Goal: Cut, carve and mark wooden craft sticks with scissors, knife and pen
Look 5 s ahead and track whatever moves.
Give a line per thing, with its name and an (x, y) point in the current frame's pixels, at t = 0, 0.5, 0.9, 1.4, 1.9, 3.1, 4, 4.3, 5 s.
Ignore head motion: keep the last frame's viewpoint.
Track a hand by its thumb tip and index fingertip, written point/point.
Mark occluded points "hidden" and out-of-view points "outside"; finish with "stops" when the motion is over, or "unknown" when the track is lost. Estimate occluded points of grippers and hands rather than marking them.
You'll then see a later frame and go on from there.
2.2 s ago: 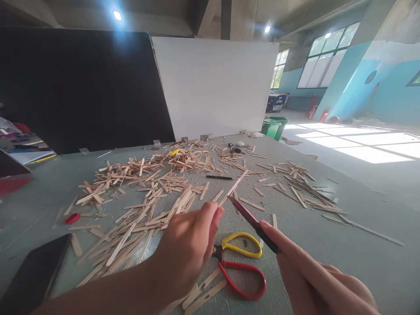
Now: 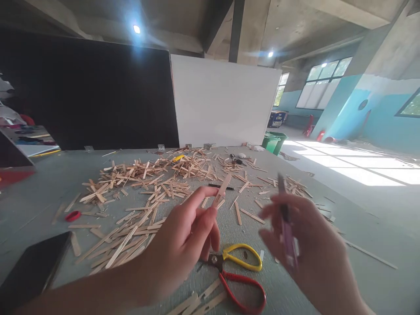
wooden craft stick: (220, 193) (236, 222) (240, 229) (241, 230) (240, 236) (239, 232) (240, 233) (240, 235) (241, 229)
pink utility knife: (287, 223) (295, 264) (303, 274) (303, 273) (294, 244) (306, 266) (293, 241) (288, 238) (304, 255)
left hand: (222, 203)/(223, 199) (237, 229)/(237, 225) (240, 237)/(240, 234) (245, 240)/(244, 236) (243, 242)/(248, 241) (235, 235)/(240, 233) (241, 241)/(245, 241) (237, 239)/(242, 237) (242, 231)/(242, 232)
right hand: (267, 228)/(269, 205) (266, 248)/(265, 241) (264, 249)/(256, 246) (265, 246)/(255, 246) (263, 231)/(255, 244) (266, 240)/(255, 243) (261, 226)/(253, 238) (261, 224)/(251, 235) (269, 236)/(257, 238)

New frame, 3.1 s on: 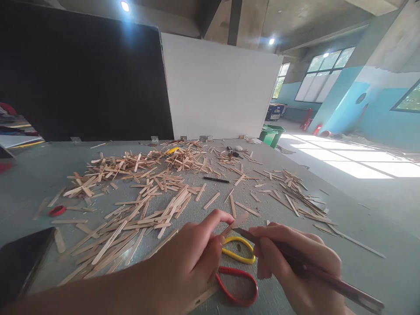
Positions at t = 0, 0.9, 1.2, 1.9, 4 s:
pink utility knife: (302, 265) (289, 238) (283, 235) (300, 255) (283, 277)
left hand: (227, 232)/(233, 228) (233, 239)/(237, 237) (228, 236)/(235, 233) (233, 228)/(235, 227) (237, 233)/(238, 239)
right hand: (259, 237)/(247, 241) (255, 223)/(246, 235) (254, 219)/(244, 232) (263, 233)/(250, 236) (260, 266)/(241, 248)

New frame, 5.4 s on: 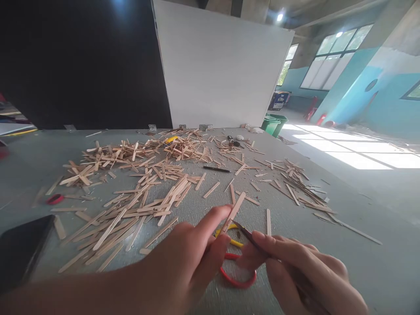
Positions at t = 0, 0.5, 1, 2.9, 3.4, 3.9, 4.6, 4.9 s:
wooden craft stick: (232, 215) (230, 214) (214, 182) (230, 234) (229, 225) (224, 226) (229, 210) (226, 218)
pink utility knife: (285, 271) (278, 269) (293, 263) hidden hidden (278, 263) (267, 259) (262, 260)
left hand: (228, 237)/(230, 217) (230, 231)/(229, 220) (217, 199)/(219, 184) (224, 255)/(225, 218) (235, 226)/(236, 230) unknown
right hand: (265, 254)/(250, 240) (261, 246)/(242, 233) (261, 235)/(253, 224) unknown

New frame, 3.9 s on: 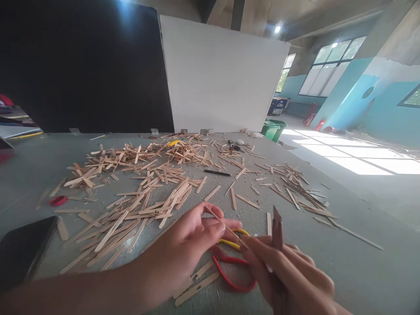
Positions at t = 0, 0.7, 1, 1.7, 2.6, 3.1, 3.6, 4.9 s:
wooden craft stick: (225, 227) (230, 211) (227, 219) (224, 220) (205, 219) (209, 217) stops
pink utility knife: (278, 262) (267, 260) (263, 260) (288, 253) (251, 247) (245, 247) (246, 249) (241, 246)
right hand: (252, 250)/(242, 240) (245, 237)/(243, 255) (238, 250)/(237, 270) (261, 228)/(253, 220) (225, 228)/(223, 231) (222, 233)/(219, 233) (222, 233)/(219, 234) (218, 228)/(218, 241)

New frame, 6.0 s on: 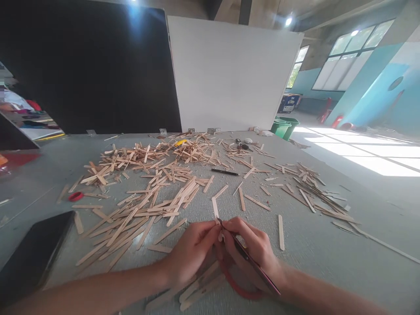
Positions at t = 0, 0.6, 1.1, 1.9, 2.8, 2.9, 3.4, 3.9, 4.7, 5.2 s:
pink utility knife: (249, 258) (251, 261) (253, 256) (254, 253) (252, 248) (254, 247) (254, 263) (258, 251) (258, 240) (256, 242)
left hand: (227, 223)/(224, 249) (230, 226)/(227, 253) (226, 225)/(227, 251) (230, 226)/(225, 254) (229, 227)/(223, 253) (229, 226)/(226, 254) (229, 229)/(230, 258) (226, 233)/(231, 257) (228, 228)/(224, 251) (229, 228)/(230, 253)
right hand: (227, 235)/(222, 242) (227, 236)/(222, 239) (227, 236)/(227, 237) (228, 233)/(225, 237) (225, 233)/(224, 236) (227, 232)/(225, 235) (228, 242)/(225, 247) (230, 239)/(229, 241) (230, 225)/(230, 230) (230, 229)/(229, 233)

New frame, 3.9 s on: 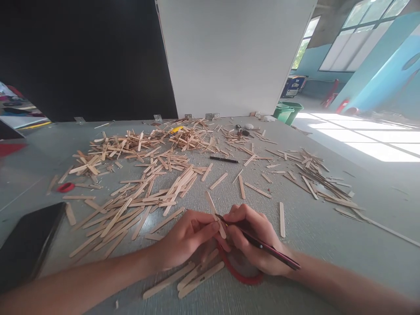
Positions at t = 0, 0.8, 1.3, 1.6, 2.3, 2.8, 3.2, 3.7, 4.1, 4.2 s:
pink utility knife: (258, 242) (258, 230) (256, 232) (257, 228) (265, 231) (255, 241) (251, 231) stops
left hand: (224, 224)/(229, 248) (226, 219)/(221, 241) (227, 219)/(228, 244) (225, 220)/(229, 242) (217, 220)/(208, 243) (211, 228)/(221, 219) (207, 228)/(220, 226) (202, 223)/(217, 225) (210, 218)/(218, 225) (211, 218)/(218, 224)
right hand: (228, 229)/(227, 232) (228, 215)/(228, 220) (229, 219)/(227, 224) (229, 217)/(227, 222) (236, 204)/(227, 202) (222, 214)/(225, 226) (224, 210)/(226, 223) stops

